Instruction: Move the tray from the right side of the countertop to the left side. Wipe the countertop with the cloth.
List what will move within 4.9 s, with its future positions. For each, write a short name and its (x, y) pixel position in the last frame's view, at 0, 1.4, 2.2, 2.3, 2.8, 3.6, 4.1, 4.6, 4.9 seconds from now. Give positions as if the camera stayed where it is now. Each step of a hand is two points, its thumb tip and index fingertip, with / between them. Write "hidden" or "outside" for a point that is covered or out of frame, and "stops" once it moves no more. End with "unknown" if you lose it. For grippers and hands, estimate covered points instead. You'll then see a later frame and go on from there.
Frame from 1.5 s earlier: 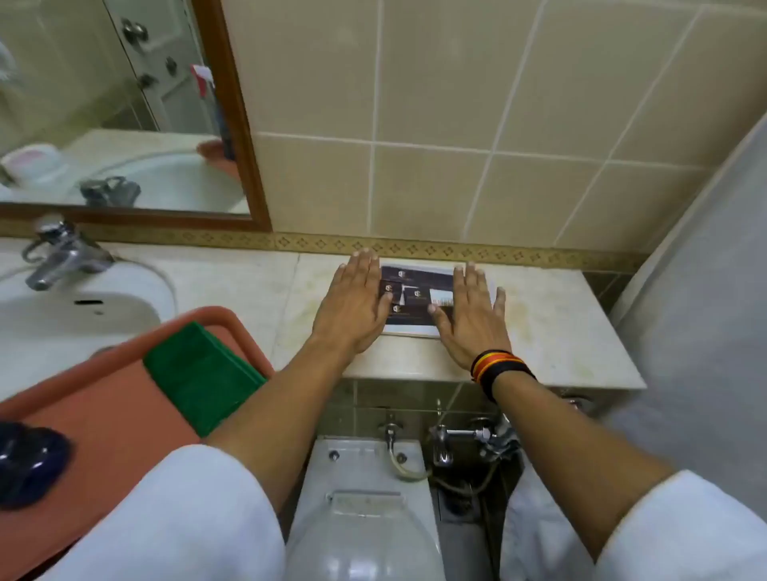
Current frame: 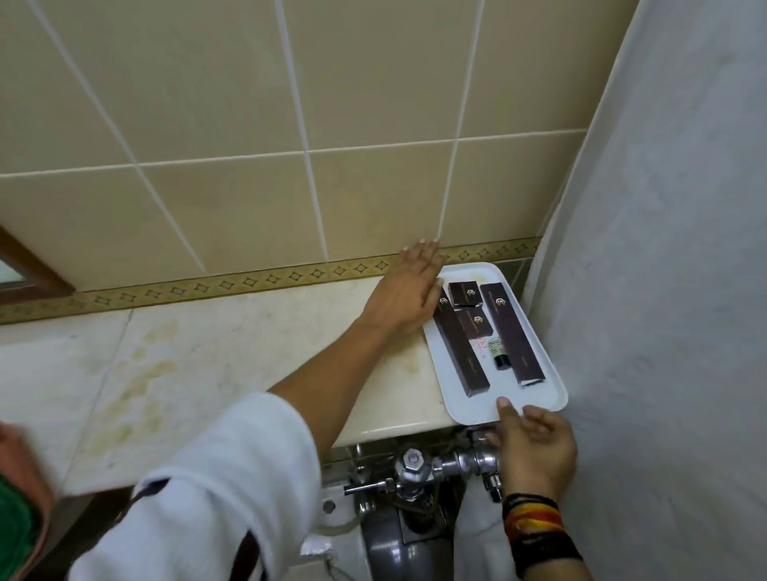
green cloth: (14, 527) outside (315, 365) (360, 407) (324, 328) (260, 356) (104, 375) (111, 379) (89, 370)
left hand: (439, 280)/(439, 250) outside (220, 396)/(229, 356) (220, 394)/(231, 354) (219, 400)/(234, 354) (249, 340)/(243, 309) (117, 350)/(85, 336) (148, 355)/(135, 323) (145, 352)/(136, 316)
right hand: (506, 405)/(522, 412) outside (271, 365)/(282, 331) (316, 406)/(332, 372) (292, 319)/(303, 288) (342, 340)/(359, 322) (338, 336)/(358, 325) (338, 335)/(359, 324) (337, 338)/(353, 325)

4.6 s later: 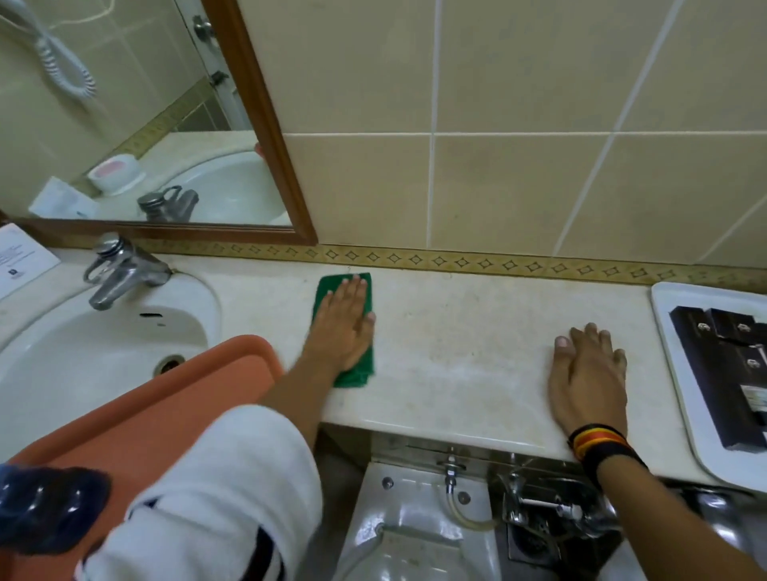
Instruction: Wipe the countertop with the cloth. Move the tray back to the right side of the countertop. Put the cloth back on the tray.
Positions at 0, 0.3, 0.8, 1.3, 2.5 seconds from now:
white tray with toiletries: (737, 379) (737, 379) outside (609, 380) (476, 351)
green cloth: (344, 328) (341, 318) (342, 332) (342, 332) (294, 317)
left hand: (371, 313)/(360, 281) (376, 311)/(368, 275) (558, 337)/(536, 291) (530, 317)/(510, 327) (301, 267)/(299, 272)
right hand: (568, 341)/(578, 332) (579, 345)/(584, 333) outside (737, 435)/(741, 420) (318, 348)/(336, 326)

